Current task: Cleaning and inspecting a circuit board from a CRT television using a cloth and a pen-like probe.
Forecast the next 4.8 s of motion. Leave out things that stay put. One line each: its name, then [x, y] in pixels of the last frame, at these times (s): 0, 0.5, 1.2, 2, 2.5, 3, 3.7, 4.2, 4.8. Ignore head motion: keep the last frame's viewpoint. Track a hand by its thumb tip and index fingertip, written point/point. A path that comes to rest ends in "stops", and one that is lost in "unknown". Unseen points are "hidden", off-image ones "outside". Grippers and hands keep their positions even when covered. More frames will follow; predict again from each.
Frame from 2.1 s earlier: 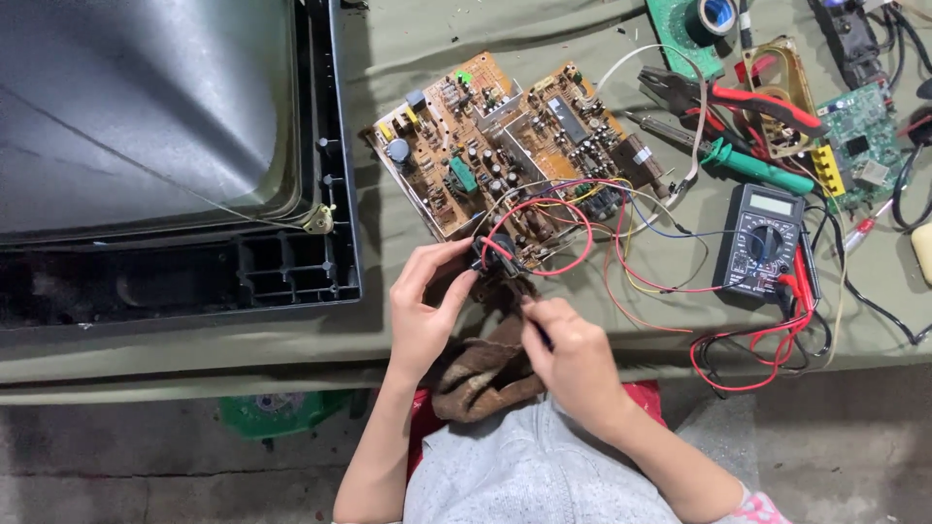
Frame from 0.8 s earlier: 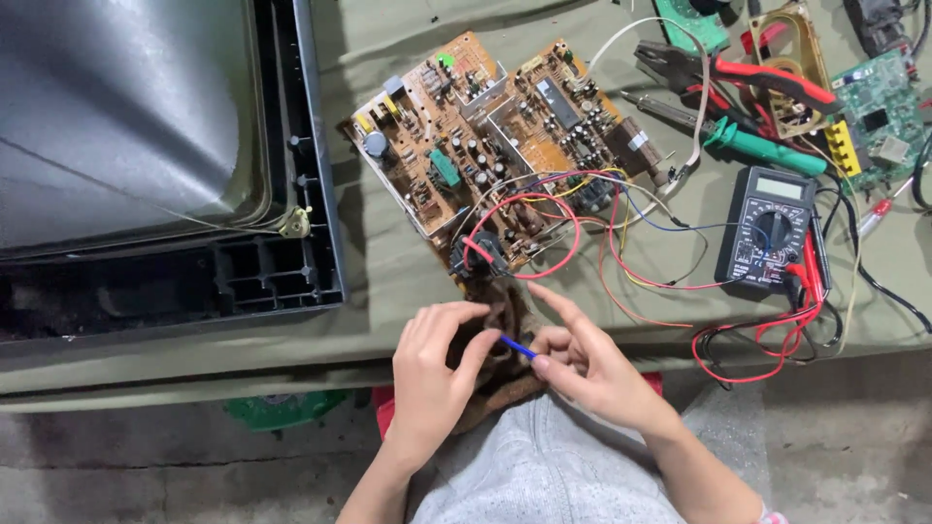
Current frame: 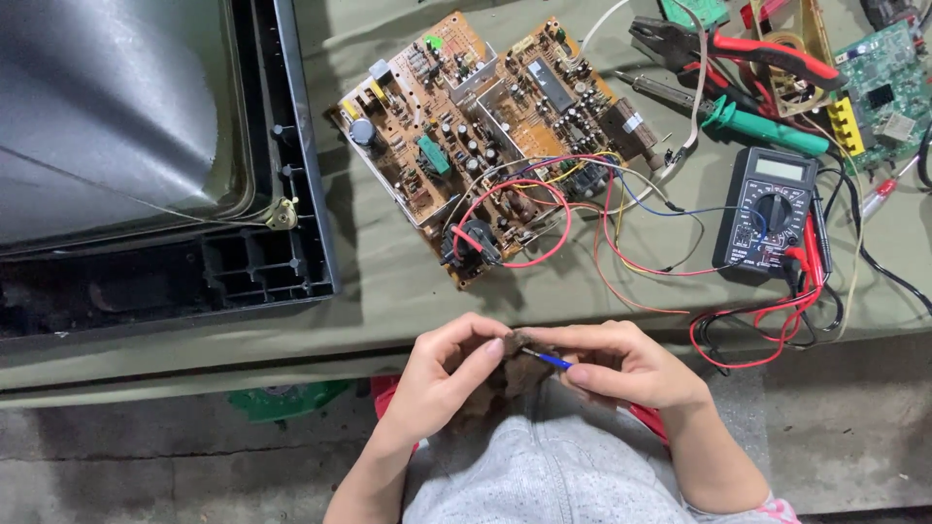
brown TV circuit board with wires: [482, 138] [482, 138] [482, 138] [482, 138] [482, 138] [482, 138] [495, 116] [509, 102] [521, 106]
brown cleaning cloth: [507, 378] [513, 377] [528, 376] [530, 394] [501, 364] [510, 357] [522, 347] [538, 326] [551, 307]
blue pen-like probe: [561, 364] [597, 379] hidden hidden [575, 394] [547, 297] hidden hidden hidden
left hand: [500, 346]/[510, 346] [514, 360]/[512, 353] [517, 360]/[503, 335] [528, 401]/[526, 393] [558, 407]/[562, 345] [428, 292]/[448, 266] [477, 252]/[447, 204] [496, 249]/[458, 195] [505, 242]/[465, 201]
right hand: [567, 375]/[528, 336] [563, 379]/[529, 351] [544, 373]/[534, 334] [556, 414]/[534, 361] [569, 352]/[534, 312] [532, 295]/[555, 304] [563, 283]/[583, 294] [577, 253]/[589, 229] [583, 223]/[586, 199]

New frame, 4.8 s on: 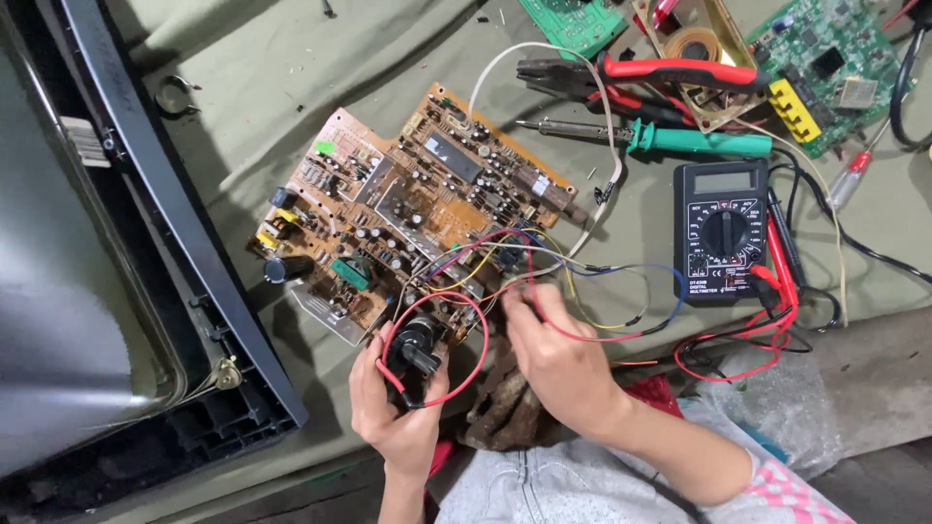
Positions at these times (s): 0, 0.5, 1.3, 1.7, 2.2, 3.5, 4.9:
brown TV circuit board with wires: [411, 221] [417, 212] [421, 210] [420, 210] [414, 211] [399, 262] [402, 203]
brown cleaning cloth: [505, 400] [509, 402] [496, 413] [488, 409] [494, 416] [493, 401] [496, 404]
blue pen-like probe: hidden [540, 303] [543, 322] [528, 311] [524, 314] hidden [534, 331]
left hand: [438, 353]/[378, 339] [443, 350]/[380, 333] [444, 351]/[379, 330] [442, 351]/[378, 332] [441, 353]/[379, 334] [435, 383]/[368, 362] [436, 356]/[374, 333]
right hand: [512, 315]/[508, 290] [524, 300]/[517, 286] [519, 327]/[522, 297] [508, 316]/[512, 287] [524, 320]/[510, 288] [511, 335]/[511, 313] [510, 311]/[505, 285]

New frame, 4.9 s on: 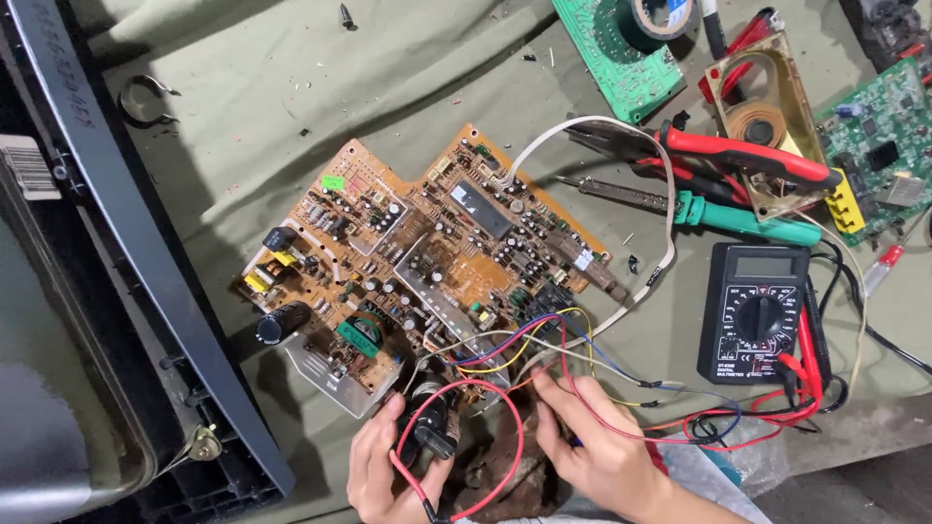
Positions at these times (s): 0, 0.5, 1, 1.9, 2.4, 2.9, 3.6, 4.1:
brown TV circuit board with wires: [427, 272] [430, 272] [429, 267] [429, 264] [426, 270] [402, 343] [402, 360] [454, 375]
brown cleaning cloth: [498, 466] [504, 465] [504, 462] [497, 472] [519, 462] [517, 429] stops
blue pen-like probe: [571, 434] hidden hidden hidden [615, 442] [610, 381] [601, 275] [657, 471]
left hand: [447, 434]/[385, 421] [450, 444]/[386, 418] [451, 433]/[384, 416] [456, 437]/[392, 415] [444, 436]/[390, 415] outside/[347, 507] [459, 486]/[385, 478] [388, 509]/[311, 492]
right hand: [541, 402]/[539, 376] [568, 407]/[555, 388] [573, 386]/[560, 371] [542, 372]/[545, 370] [577, 432]/[557, 401] outside [563, 320]/[603, 323] [613, 456]/[627, 477]

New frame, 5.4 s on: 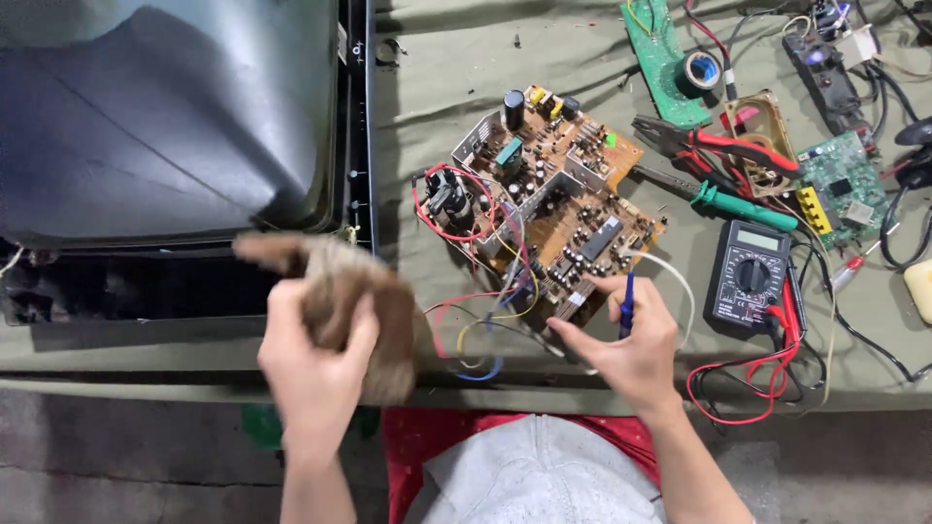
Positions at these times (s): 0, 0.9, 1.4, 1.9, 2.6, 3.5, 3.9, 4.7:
brown TV circuit board with wires: [542, 207] [548, 183] [534, 182] stops
brown cleaning cloth: [349, 306] [366, 231] stops
blue pen-like probe: [628, 303] [672, 244] [652, 232] [581, 247] stops
left hand: [362, 305]/[324, 295] [515, 294]/[509, 271] [493, 280]/[501, 267] stops
right hand: [559, 316]/[596, 294] [674, 239]/[652, 239] [658, 241]/[622, 248] [567, 224]/[561, 250] [560, 216]/[567, 247] [556, 223]/[558, 249] stops

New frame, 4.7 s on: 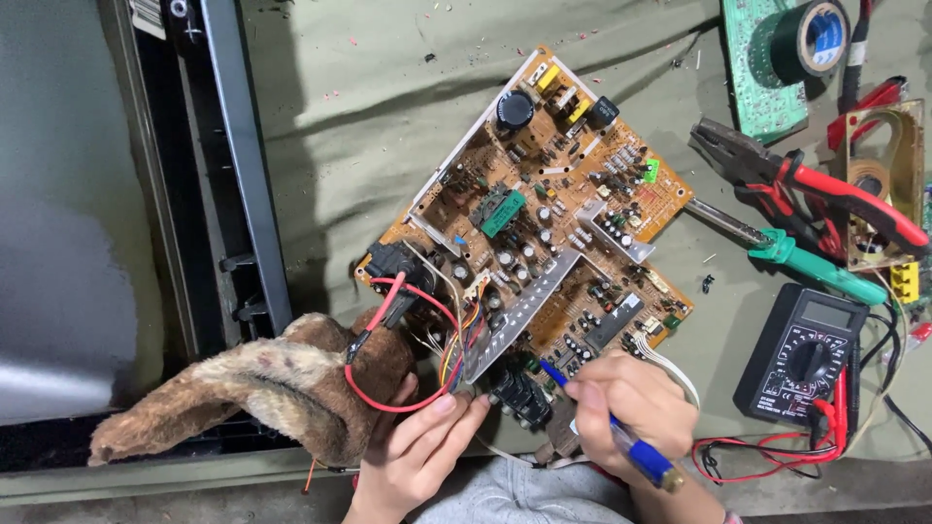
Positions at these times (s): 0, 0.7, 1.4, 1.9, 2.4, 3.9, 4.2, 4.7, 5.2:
blue pen-like probe: [609, 422] [612, 418] [600, 417] [610, 431] [619, 423] [623, 420] [600, 401] [614, 388] [597, 388]
right hand: [586, 375]/[575, 398] [591, 372]/[575, 388] [587, 373]/[575, 397] [593, 388]/[580, 398] [606, 379]/[588, 397] [582, 405]/[576, 399] [565, 384]/[560, 379] [585, 378]/[569, 368] [572, 379]/[558, 372]

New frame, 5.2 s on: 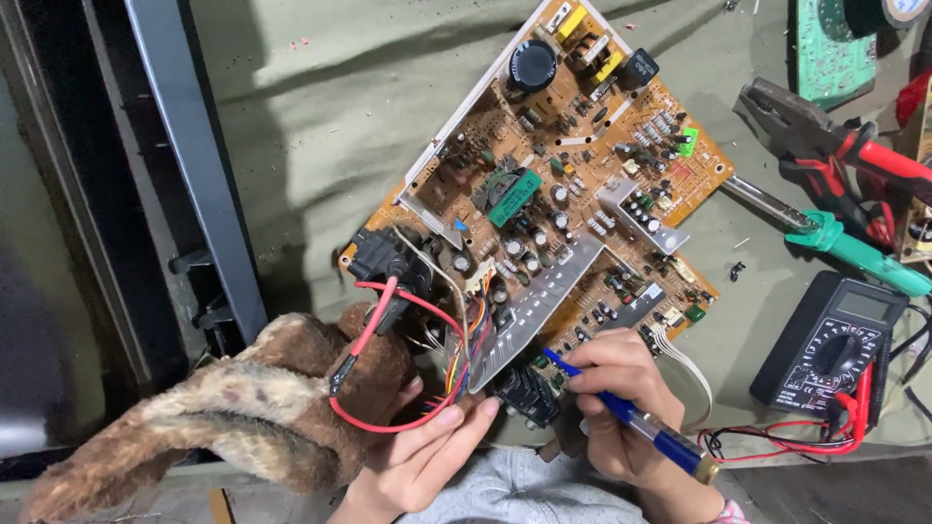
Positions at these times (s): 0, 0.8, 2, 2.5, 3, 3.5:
brown TV circuit board with wires: [552, 242] [552, 248] [546, 245] [547, 242] [545, 244] [541, 263]
blue pen-like probe: [623, 410] [629, 419] [623, 437] [607, 385] [590, 400] [622, 453]
left hand: [462, 424]/[489, 405] [460, 435]/[493, 416] [468, 430]/[492, 410] [464, 430]/[487, 414] [459, 437]/[484, 418] [449, 464]/[482, 436]
right hand: [596, 401]/[577, 388] [604, 406]/[583, 393] [584, 421]/[574, 398] [545, 374]/[556, 356] [536, 403]/[537, 371] [567, 446]/[557, 423]

